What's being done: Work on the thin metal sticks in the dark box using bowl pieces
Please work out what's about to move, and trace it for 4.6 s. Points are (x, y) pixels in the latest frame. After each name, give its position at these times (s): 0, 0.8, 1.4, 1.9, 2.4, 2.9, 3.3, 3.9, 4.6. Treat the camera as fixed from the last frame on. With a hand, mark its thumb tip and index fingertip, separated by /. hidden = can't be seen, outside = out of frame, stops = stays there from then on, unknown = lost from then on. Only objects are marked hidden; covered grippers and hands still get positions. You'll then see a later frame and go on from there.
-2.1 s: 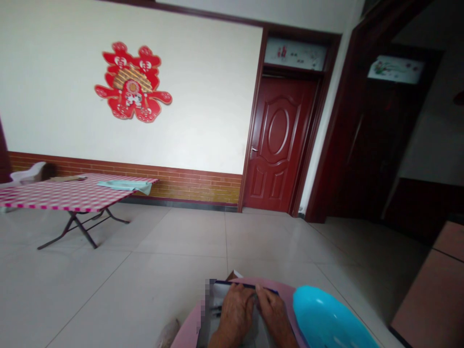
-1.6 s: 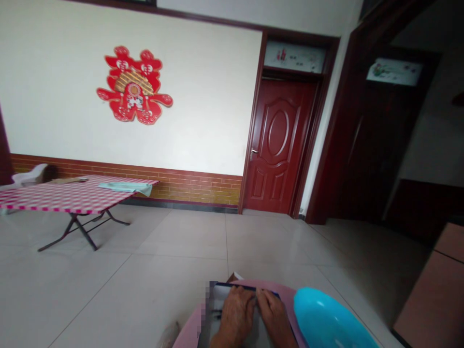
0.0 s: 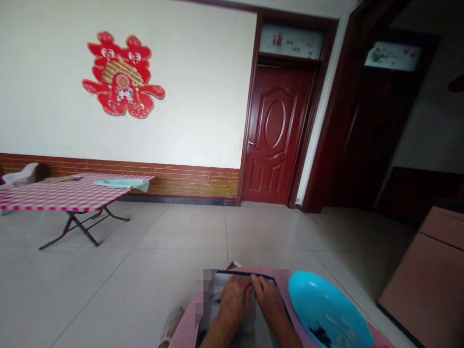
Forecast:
translucent plastic pen barrel: (251, 278) (250, 281) (232, 268) (230, 262) (241, 271) stops
left hand: (248, 288)/(253, 288) (250, 286)/(254, 284) (236, 266)/(234, 264) (234, 266)/(230, 261) (242, 277)/(242, 269) (243, 279)/(246, 277) (244, 280)/(246, 279) (241, 277)/(244, 272) (242, 279)/(245, 274)
right hand: (254, 279)/(250, 287) (255, 276)/(253, 295) (248, 274)/(243, 296) (249, 274)/(248, 292) (303, 280)/(304, 293) (333, 324)/(320, 321) (333, 333)/(318, 328) (332, 336)/(319, 334) (345, 329)/(329, 324)

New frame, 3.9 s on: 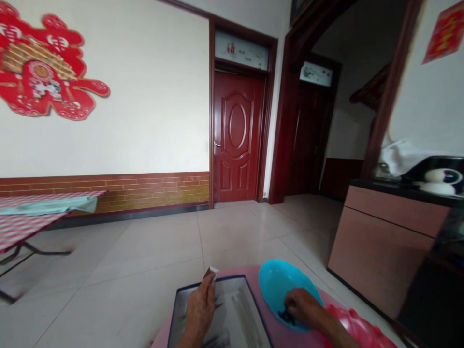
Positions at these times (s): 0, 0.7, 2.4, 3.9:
left hand: (211, 284)/(215, 277) (212, 285)/(216, 278) (217, 286)/(222, 276) (213, 285)/(219, 294)
right hand: (295, 309)/(285, 312) (303, 300)/(292, 300) (222, 273)/(220, 274) (219, 278)/(215, 275)

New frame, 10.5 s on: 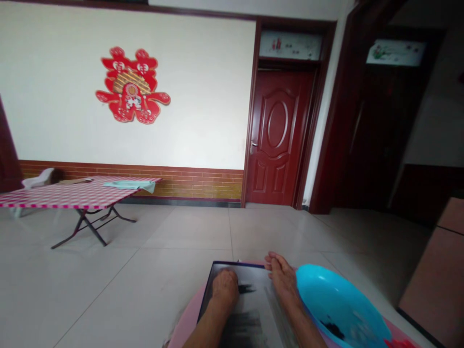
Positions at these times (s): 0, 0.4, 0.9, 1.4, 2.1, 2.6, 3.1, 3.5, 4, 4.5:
left hand: (230, 281)/(233, 281) (235, 285)/(236, 283) (239, 300)/(238, 286) (232, 283)/(234, 283) (233, 284)/(235, 284) (230, 282)/(233, 285) (231, 284)/(234, 283) (246, 277)/(251, 271) (260, 274)/(267, 269) (246, 272)/(249, 267)
right hand: (273, 258)/(268, 254) (275, 258)/(270, 254) (273, 259)/(267, 254) (270, 260)/(266, 255) (270, 290)/(260, 281) (267, 294)/(260, 280) (263, 284)/(253, 280) (259, 273)/(256, 266) (255, 266)/(255, 270) (258, 260)/(256, 256)

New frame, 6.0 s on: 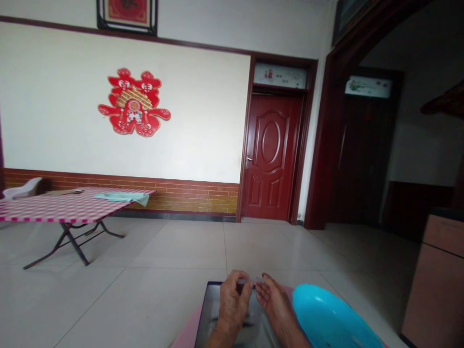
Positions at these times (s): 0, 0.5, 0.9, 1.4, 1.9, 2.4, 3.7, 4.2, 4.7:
translucent plastic pen barrel: (250, 280) (253, 286) (254, 285) (242, 316) (243, 315) (236, 312) hidden hidden hidden
left hand: (249, 280)/(249, 280) (258, 288)/(260, 287) (242, 292)/(247, 278) (229, 310)/(231, 307) (227, 308)/(228, 306) (225, 313)/(227, 308) stops
right hand: (263, 275)/(262, 275) (263, 276)/(262, 274) (271, 273)/(269, 272) (257, 317)/(251, 310) (264, 322)/(252, 312) (252, 324)/(245, 305) (337, 328)/(321, 325) outside unknown

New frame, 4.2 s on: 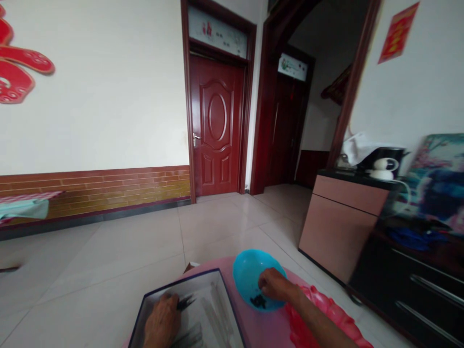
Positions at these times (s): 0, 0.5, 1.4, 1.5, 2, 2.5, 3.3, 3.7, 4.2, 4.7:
left hand: (172, 310)/(178, 300) (173, 310)/(178, 301) (173, 306)/(178, 305) (173, 305)/(178, 303) (174, 304)/(179, 301) (175, 296)/(179, 292) (177, 295)/(180, 295) (175, 295)/(180, 294) (180, 300)/(183, 297) (181, 305)/(185, 302)

